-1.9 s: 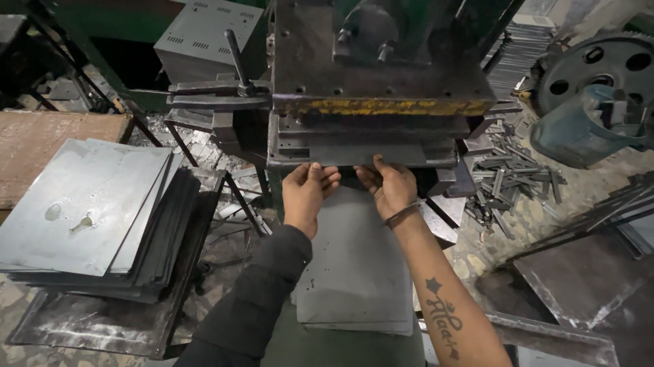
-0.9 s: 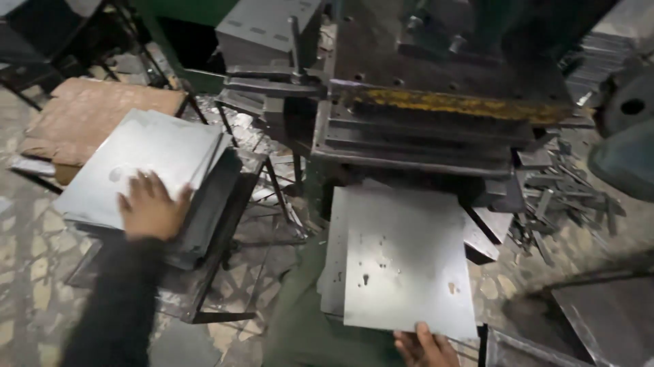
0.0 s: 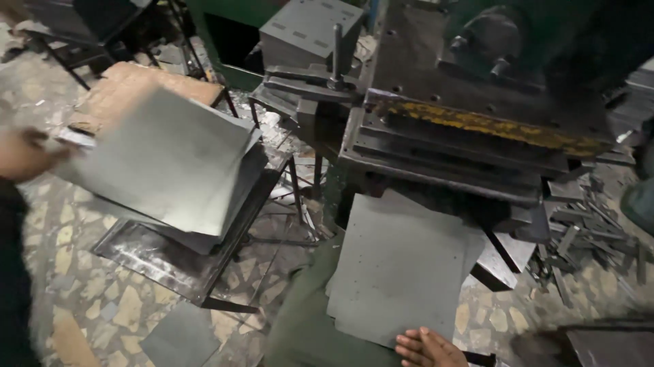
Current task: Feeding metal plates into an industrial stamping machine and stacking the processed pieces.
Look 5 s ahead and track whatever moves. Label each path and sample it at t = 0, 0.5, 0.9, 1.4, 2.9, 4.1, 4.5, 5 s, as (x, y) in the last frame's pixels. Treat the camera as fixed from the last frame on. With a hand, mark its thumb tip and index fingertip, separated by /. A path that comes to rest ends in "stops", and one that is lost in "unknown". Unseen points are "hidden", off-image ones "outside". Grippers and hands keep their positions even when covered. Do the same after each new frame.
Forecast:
gray metal plate: (175, 173) (170, 174) (180, 156) (235, 158) (455, 173) (446, 233) (408, 283) (408, 283)
gray metal plate: hidden hidden hidden (193, 177) (193, 177) (193, 177) (168, 178) (180, 163)
right hand: (427, 330)/(413, 335) (430, 325)/(416, 330) (406, 317)/(394, 320) (383, 305)/(367, 310) (462, 183)/(457, 184) (454, 309)/(440, 307) (411, 356)/outside (401, 330)/(391, 339)

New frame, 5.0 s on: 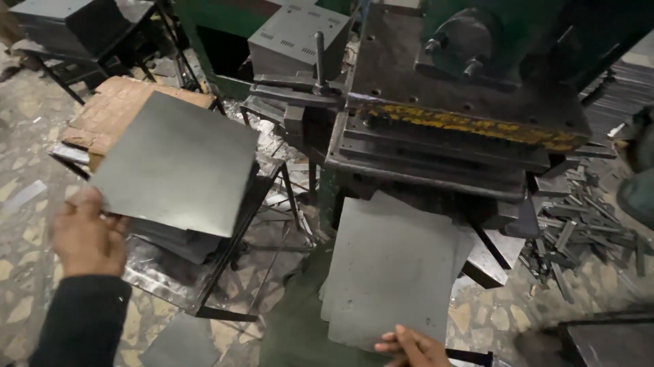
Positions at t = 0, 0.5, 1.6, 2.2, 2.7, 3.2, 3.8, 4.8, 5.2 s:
gray metal plate: (176, 165) (353, 183) (433, 171) (438, 173) (439, 174) (440, 226) (399, 285) stops
gray metal plate: hidden (181, 168) (181, 168) (181, 168) (181, 168) (181, 168) (217, 203) (424, 194) (430, 169)
left hand: (96, 195)/(92, 189) (284, 218)/(282, 215) (379, 172)/(384, 173) (383, 173)/(389, 178) (384, 175)/(391, 180) (232, 134)/(235, 139) (257, 241)/(232, 201) (358, 180)/(367, 178) (370, 170)/(377, 173)
right hand: (400, 328)/(391, 338) (382, 281)/(368, 272) (447, 179)/(442, 180) (451, 181)/(447, 182) (451, 183)/(447, 183) (450, 293)/(437, 292) (420, 333)/(406, 343) (429, 231)/(421, 234) (435, 181)/(432, 181)

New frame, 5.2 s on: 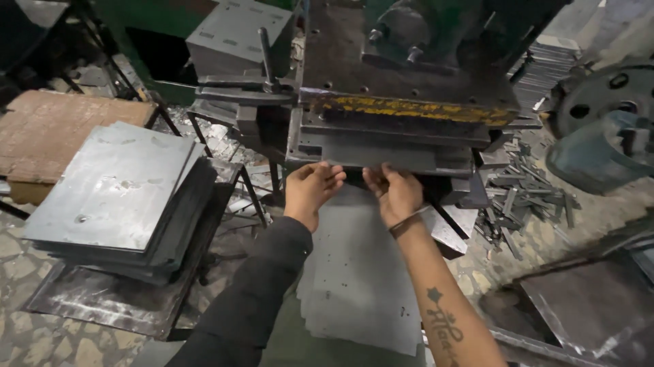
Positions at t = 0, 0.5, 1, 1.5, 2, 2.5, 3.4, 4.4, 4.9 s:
gray metal plate: (378, 155) (384, 153) (381, 159) (378, 162) (383, 168) (340, 275) stops
left hand: (322, 162)/(330, 165) (329, 160)/(340, 165) (327, 165)/(336, 171) (325, 166)/(333, 173) (377, 250)/(368, 209) (414, 312)/(387, 257) (436, 339)/(367, 312) (398, 308)/(366, 327) (375, 294)/(352, 327)
right hand: (387, 165)/(384, 166) (393, 165)/(391, 164) (391, 168)/(389, 170) (389, 167)/(385, 169) (391, 187)/(381, 186) (377, 328)/(369, 344) (445, 350)/(459, 331) (454, 331)/(428, 339) (435, 360)/(438, 343)

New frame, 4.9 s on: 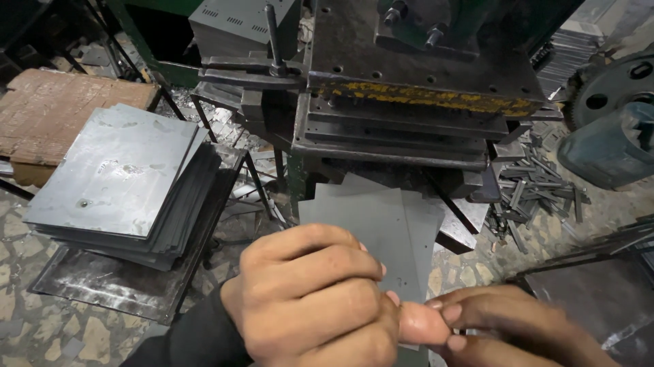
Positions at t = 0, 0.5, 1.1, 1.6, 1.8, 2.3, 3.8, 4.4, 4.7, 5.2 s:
gray metal plate: (112, 171) (112, 171) (104, 171) (117, 162) (70, 111) (354, 181) (396, 152) (397, 154) (397, 145) (380, 206)
left hand: (390, 284)/(366, 317) (401, 293)/(359, 303) (186, 171)/(141, 146) (134, 190)/(126, 165) (42, 150)/(48, 155) (290, 183)/(300, 183) (342, 156)/(347, 155) (342, 153)/(347, 150) (330, 166)/(338, 167) (178, 201)/(130, 181)
right hand: (445, 353)/(449, 336) (432, 333)/(442, 325) (389, 263)/(392, 248) (365, 272)/(363, 253) (355, 273)/(353, 259) (371, 242)/(360, 240) (409, 160)/(410, 159) (410, 156)/(407, 159) (412, 153)/(408, 157) unknown

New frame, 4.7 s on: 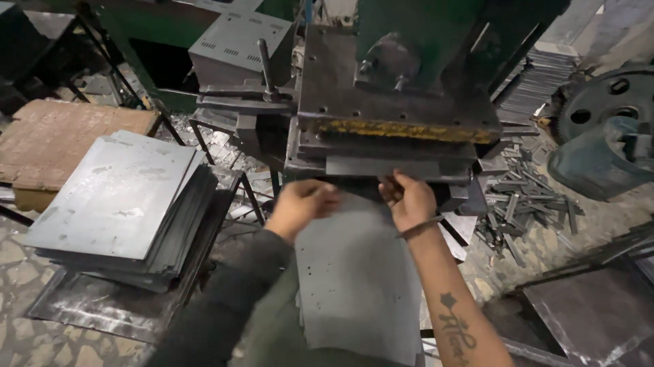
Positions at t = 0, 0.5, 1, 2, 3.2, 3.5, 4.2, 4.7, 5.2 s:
gray metal plate: (382, 166) (372, 236) (359, 322) stops
gray metal plate with label: (114, 198) (105, 205) (99, 160) (368, 169) (378, 169) (380, 169) (378, 174) (386, 254) (386, 230)
left hand: (320, 188)/(328, 189) (174, 226)/(127, 208) (48, 175)/(58, 177) (306, 199)/(308, 197) (309, 226)/(312, 224) (305, 233)/(308, 229) (278, 248)/(278, 246) (289, 261)/(284, 254) (353, 315)/(361, 269)

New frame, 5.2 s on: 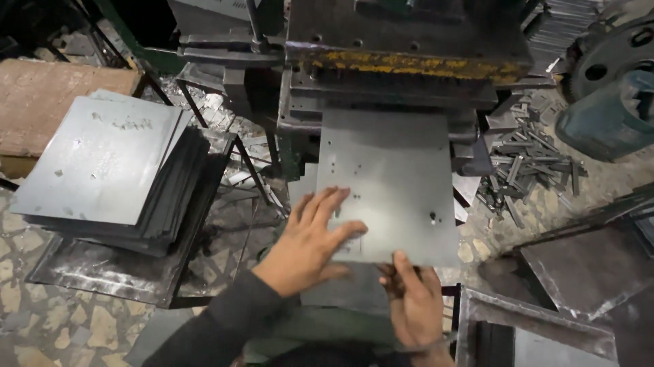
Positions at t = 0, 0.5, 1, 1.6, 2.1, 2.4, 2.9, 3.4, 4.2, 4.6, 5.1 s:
gray metal plate with label: (386, 186) (381, 167) (382, 163) stops
left hand: (351, 272)/(360, 226) (340, 231)/(360, 198) (345, 230)/(352, 197) (346, 233)/(357, 193) (358, 202)/(364, 188) (357, 196)/(357, 194) (366, 192)/(362, 189) (356, 197)/(357, 184) (341, 205)/(344, 186) (348, 214)/(367, 192) (355, 210)/(362, 203)
right hand: (403, 256)/(398, 248) (397, 224)/(388, 224) (397, 222)/(387, 225) (397, 221)/(388, 225) (401, 216)/(394, 223) (400, 216)/(397, 226) (402, 214)/(397, 223) stops

